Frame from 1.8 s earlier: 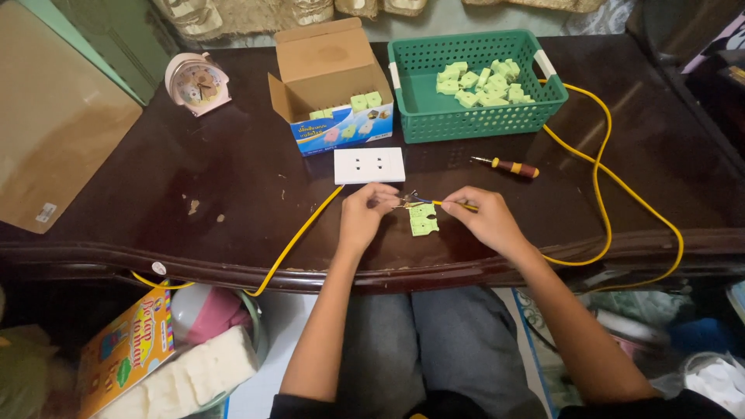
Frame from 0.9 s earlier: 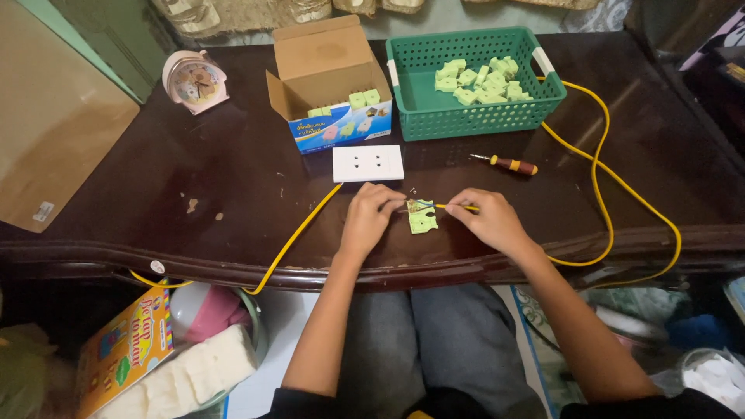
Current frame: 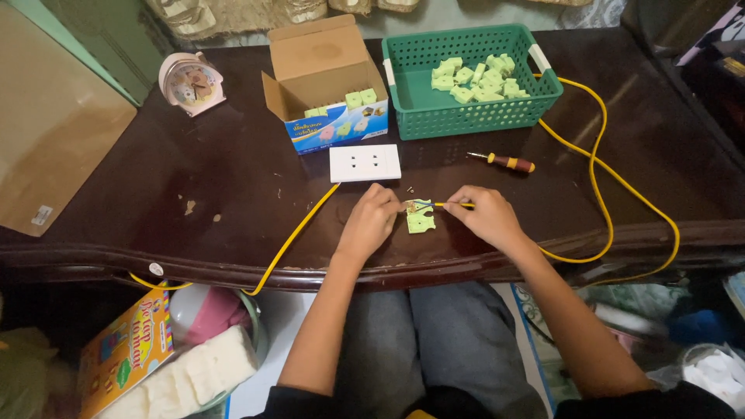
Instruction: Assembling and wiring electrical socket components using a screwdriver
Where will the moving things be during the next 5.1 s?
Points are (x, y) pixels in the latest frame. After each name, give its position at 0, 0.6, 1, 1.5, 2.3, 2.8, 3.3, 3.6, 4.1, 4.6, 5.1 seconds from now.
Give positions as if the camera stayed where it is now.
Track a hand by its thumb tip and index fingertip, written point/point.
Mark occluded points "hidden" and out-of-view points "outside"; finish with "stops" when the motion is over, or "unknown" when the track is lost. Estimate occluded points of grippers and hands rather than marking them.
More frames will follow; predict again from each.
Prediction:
light green plug body with metal prongs: (419, 206) (421, 207) (417, 207) (417, 206) (423, 209) (422, 213) (419, 213) (420, 213) (420, 211) (435, 190) (435, 187)
light green plug cover half: (420, 225) (420, 225) (420, 235) (422, 230) (422, 207) (421, 210) (419, 210) (419, 210) (420, 209) (435, 187) (435, 185)
left hand: (397, 208)/(403, 213) (415, 217)/(413, 203) (420, 247)/(411, 236) (423, 241)/(421, 223) (413, 218)/(418, 205) (411, 218)/(417, 205) (408, 221)/(419, 205) (412, 218)/(421, 205) (412, 215)/(416, 207) (417, 212)/(412, 194) (414, 212)/(408, 213)
right hand: (447, 206)/(448, 203) (446, 209)/(447, 204) (446, 208)/(447, 205) (446, 209)/(447, 205) (440, 213)/(439, 195) (428, 216)/(421, 205) (429, 211)/(423, 205) (428, 212)/(424, 207) (426, 219)/(422, 203) (437, 200)/(443, 193) (437, 196)/(440, 190)

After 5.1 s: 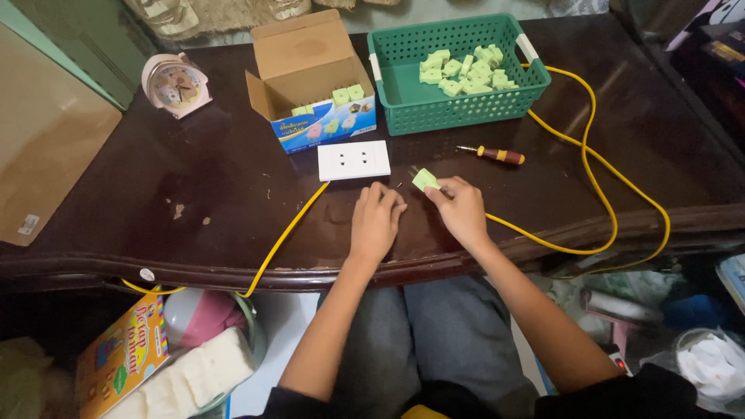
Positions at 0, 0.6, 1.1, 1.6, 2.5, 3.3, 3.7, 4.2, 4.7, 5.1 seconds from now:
light green plug body with metal prongs: (425, 182) (406, 188) (401, 191) (400, 192) (405, 185) (411, 185) (410, 186) (402, 182) (395, 184) (393, 182)
light green plug cover half: (425, 179) (406, 186) (401, 189) (399, 189) (405, 184) (411, 184) (410, 185) (402, 182) (395, 184) (393, 182)
yellow electrical cable: (612, 219) (598, 216) (593, 215) (593, 216) (593, 217) (599, 219) (598, 220) (589, 216) (585, 213) (584, 208)
red and yellow screwdriver: (495, 154) (495, 154) (495, 154) (495, 154) (495, 154) (495, 154) (495, 154) (495, 154) (478, 167) (432, 179)
left hand: (405, 208)/(398, 208) (408, 196)/(396, 193) (407, 198)/(393, 190) (408, 194)/(396, 184) (410, 202)/(402, 191) (405, 203)/(398, 177) (412, 205)/(390, 175) (401, 188)/(398, 176) (397, 190)/(392, 169) (398, 191)/(390, 168)
right hand: (427, 190)/(430, 185) (413, 199)/(408, 195) (412, 199)/(404, 196) (412, 199)/(402, 193) (414, 193)/(407, 188) (419, 191)/(414, 189) (419, 192)/(414, 190) (427, 180)/(425, 176) (487, 172)/(487, 163) (440, 173)/(442, 169)

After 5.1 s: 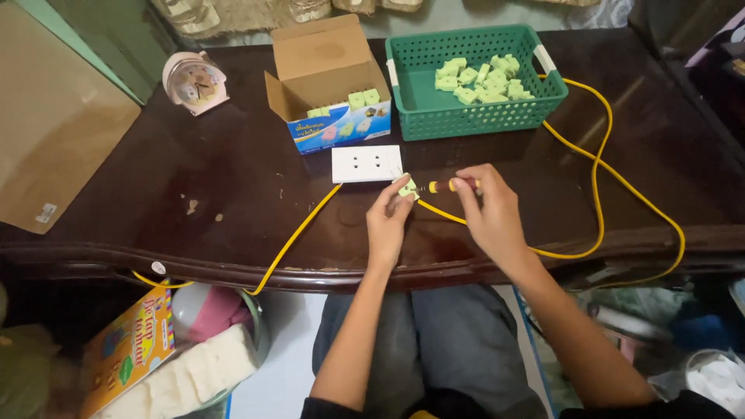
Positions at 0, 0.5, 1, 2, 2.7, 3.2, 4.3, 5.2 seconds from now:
light green plug body with metal prongs: (406, 187) (411, 189) (415, 191) (413, 193) (412, 192) (415, 175) (391, 176) (394, 175)
light green plug cover half: (406, 187) (411, 189) (415, 191) (414, 193) (412, 192) (415, 175) (391, 176) (394, 175)
yellow electrical cable: (601, 222) (604, 225) (606, 228) (605, 227) (604, 228) (601, 226) (580, 224) (581, 224)
red and yellow screwdriver: (448, 186) (441, 189) (460, 184) (486, 174) stops
left hand: (411, 197)/(404, 173) (415, 197)/(410, 174) (419, 200)/(415, 176) (411, 194)/(411, 180) (406, 194)/(412, 178) (423, 197)/(416, 176) (390, 183)/(388, 176) (394, 184)/(393, 176)
right hand: (456, 181)/(458, 176) (435, 190)/(441, 182) (478, 172)/(484, 168) (486, 184)/(493, 178) (417, 200)/(415, 192) (425, 183)/(421, 179) (415, 196)/(417, 193) (403, 181)/(406, 178)

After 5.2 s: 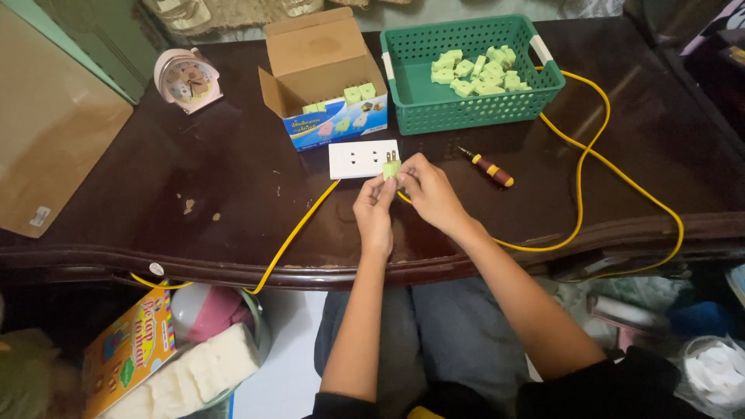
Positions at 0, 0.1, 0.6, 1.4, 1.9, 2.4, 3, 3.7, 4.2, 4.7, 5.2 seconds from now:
red and yellow screwdriver: (489, 168) (489, 168) (489, 168) (490, 167) (428, 184) stops
right hand: (400, 175)/(403, 172) (401, 175)/(404, 172) (397, 174)/(407, 163) (490, 174)/(500, 156) (415, 188)/(423, 174) (417, 194)/(422, 192) (415, 196)/(425, 189) (414, 197)/(426, 190) (399, 199)/(422, 184) (416, 173)/(424, 190) (411, 195)/(425, 191)

